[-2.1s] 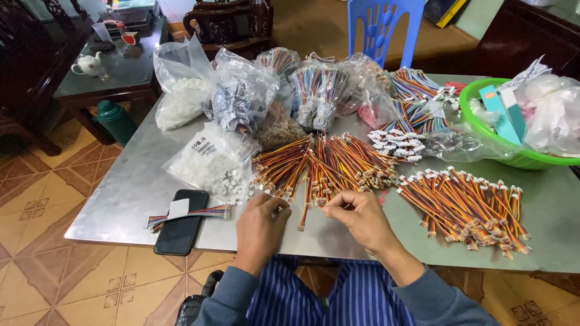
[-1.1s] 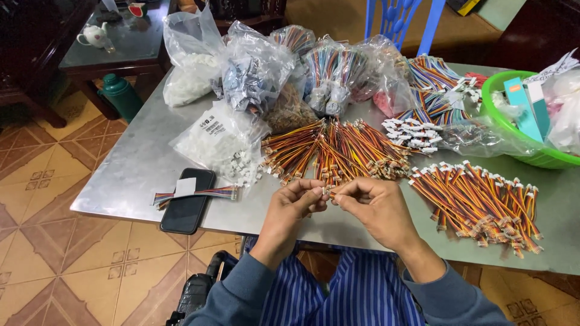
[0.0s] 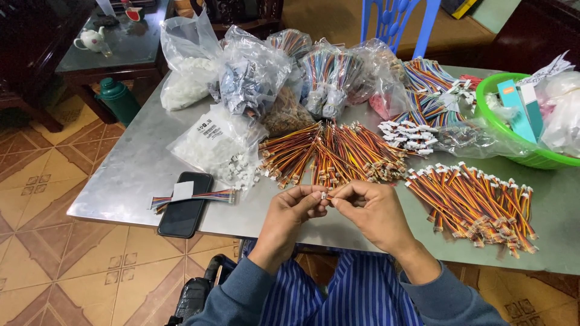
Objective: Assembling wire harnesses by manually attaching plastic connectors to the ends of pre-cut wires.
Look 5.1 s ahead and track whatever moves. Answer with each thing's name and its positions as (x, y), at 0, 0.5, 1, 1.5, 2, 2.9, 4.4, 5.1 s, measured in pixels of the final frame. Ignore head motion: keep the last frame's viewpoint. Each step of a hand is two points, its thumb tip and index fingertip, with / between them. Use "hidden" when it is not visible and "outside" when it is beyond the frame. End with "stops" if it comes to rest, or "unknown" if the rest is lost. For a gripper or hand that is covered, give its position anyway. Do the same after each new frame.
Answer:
orange multicolor wire harness: (334, 197) (334, 200) (335, 198) (337, 199) (335, 200) (387, 170) hidden hidden
orange multicolor wire harness: hidden hidden hidden hidden hidden (315, 188) (347, 189) (334, 187)
small white plastic connector: (324, 195) (326, 199) (324, 198) (327, 199) (325, 200) (372, 166) hidden hidden
left hand: (320, 193)/(326, 191) (324, 200)/(329, 190) (322, 200)/(327, 191) (323, 201)/(329, 190) (321, 200)/(328, 191) (313, 216)/(302, 202) (325, 213)/(320, 214) (332, 224)/(327, 226)
right hand: (335, 203)/(330, 203) (334, 206)/(332, 209) (333, 201)/(330, 205) (335, 204)/(332, 206) (332, 202)/(324, 203) (378, 167)/(375, 169) (330, 193)/(338, 209) (329, 200)/(329, 200)

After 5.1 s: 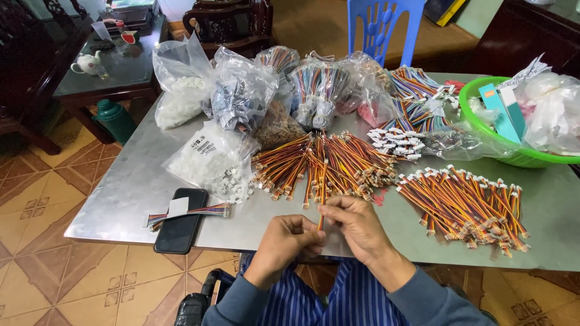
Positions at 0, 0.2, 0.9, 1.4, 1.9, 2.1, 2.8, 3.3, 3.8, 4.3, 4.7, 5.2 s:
orange multicolor wire harness: (323, 197) (332, 208) (336, 253) (330, 203) (332, 206) (335, 203) (334, 205) (333, 206) (329, 208) stops
left hand: (325, 233)/(320, 236) (333, 247)/(327, 250) (318, 215)/(316, 223) (286, 202)/(282, 197) (265, 209)/(267, 197) (270, 206)/(265, 197) (271, 202)/(273, 198) (280, 201)/(278, 197) (313, 206)/(314, 202) (316, 207)/(319, 203) (316, 208)/(320, 204) (315, 214)/(320, 204)
right hand: (321, 210)/(321, 210) (333, 198)/(333, 197) (317, 225)/(322, 233) (318, 204)/(317, 205) (319, 207)/(320, 207) (323, 205)/(323, 205) (324, 207)/(324, 208) (324, 209)/(322, 209) (328, 212)/(324, 214) stops

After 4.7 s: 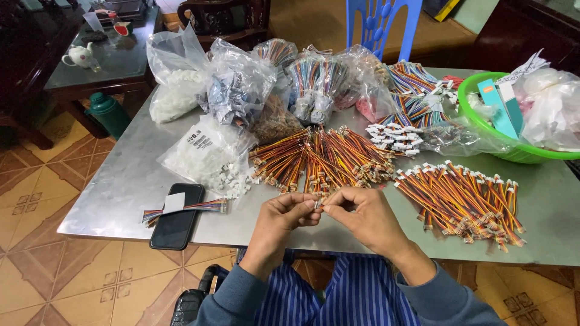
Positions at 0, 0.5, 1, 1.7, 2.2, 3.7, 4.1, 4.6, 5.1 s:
orange multicolor wire harness: hidden hidden hidden hidden hidden hidden (302, 188) (288, 186) (316, 191)
left hand: (314, 203)/(318, 199) (313, 209)/(318, 199) (313, 208)/(317, 201) (313, 208)/(318, 202) (312, 207)/(317, 202) (282, 196)/(280, 190) (303, 213)/(291, 202) (280, 209)/(276, 200) (312, 213)/(297, 205)
right hand: (326, 208)/(326, 214) (325, 209)/(323, 213) (326, 210)/(321, 216) (324, 212)/(318, 216) (322, 209)/(315, 212) (365, 196)/(366, 195) (308, 214)/(305, 214) (315, 196)/(317, 175) (307, 215)/(313, 220)

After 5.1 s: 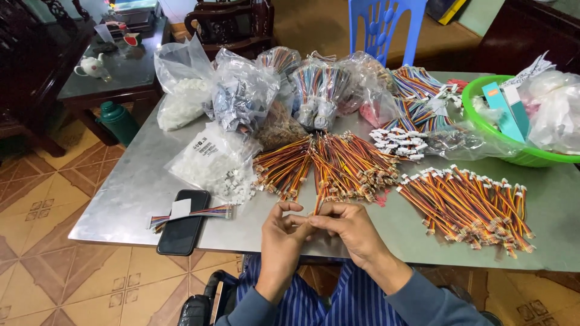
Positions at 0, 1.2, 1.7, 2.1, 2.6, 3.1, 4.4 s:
orange multicolor wire harness: (320, 197) (333, 252) (331, 248) (334, 248) (320, 215) (341, 203) (344, 205)
heap of loose white connectors: (236, 185) (236, 185) (236, 185) (236, 185) (236, 185) (236, 185) (230, 171)
left hand: (316, 218)/(301, 210) (315, 213)/(313, 217) (313, 209)/(314, 217) (315, 209)/(315, 213) (311, 203)/(312, 208) (262, 201)/(259, 188) (262, 179)/(257, 186)
right hand: (311, 220)/(317, 225) (312, 226)/(328, 233) (314, 219)/(323, 229) (316, 222)/(323, 228) (307, 217)/(311, 221) (331, 198)/(332, 201) (336, 207)/(335, 209)

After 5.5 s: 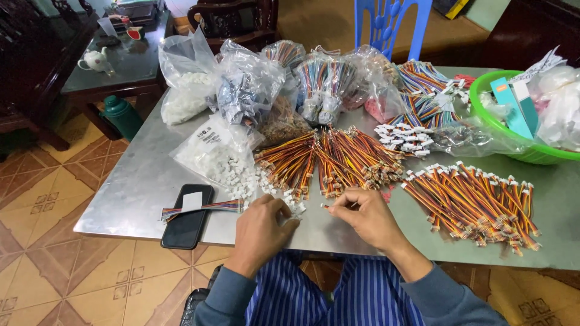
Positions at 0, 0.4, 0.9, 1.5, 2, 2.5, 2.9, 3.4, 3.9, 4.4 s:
small white plastic connector: hidden (303, 206) (321, 197) (321, 202) stops
heap of loose white connectors: (275, 192) (255, 188) stops
left hand: (296, 227)/(287, 222) (302, 211)/(298, 213) (313, 197)/(316, 197) (316, 199)/(325, 196) (320, 200)/(327, 197) (322, 208)/(329, 199) (322, 207)/(327, 198) stops

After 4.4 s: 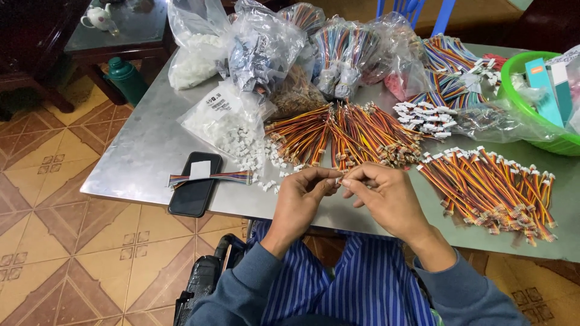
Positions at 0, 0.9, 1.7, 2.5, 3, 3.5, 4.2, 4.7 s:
orange multicolor wire harness: (347, 181) (345, 182) (352, 187) (432, 177) hidden hidden hidden hidden
orange multicolor wire harness: hidden hidden hidden hidden (334, 154) (331, 167) (331, 156) (351, 158)
small white plastic connector: (338, 180) (336, 182) hidden (422, 165) hidden hidden hidden hidden
heap of loose white connectors: (266, 156) (266, 156) (266, 156) (266, 156) (266, 156) (266, 156) (299, 174) (295, 176)
left hand: (333, 180)/(341, 171) (332, 181)/(338, 174) (344, 188)/(349, 182) (337, 171)/(333, 168) (339, 189)/(342, 175) (327, 187)/(324, 182) (282, 171)/(290, 167) (267, 166)/(276, 154)
right hand: (348, 184)/(343, 190) (345, 184)/(335, 186) (349, 191)/(342, 193) (430, 163)/(441, 170) (360, 173)/(358, 165) (336, 189)/(331, 185) (336, 165)/(339, 152) (353, 162)/(349, 157)

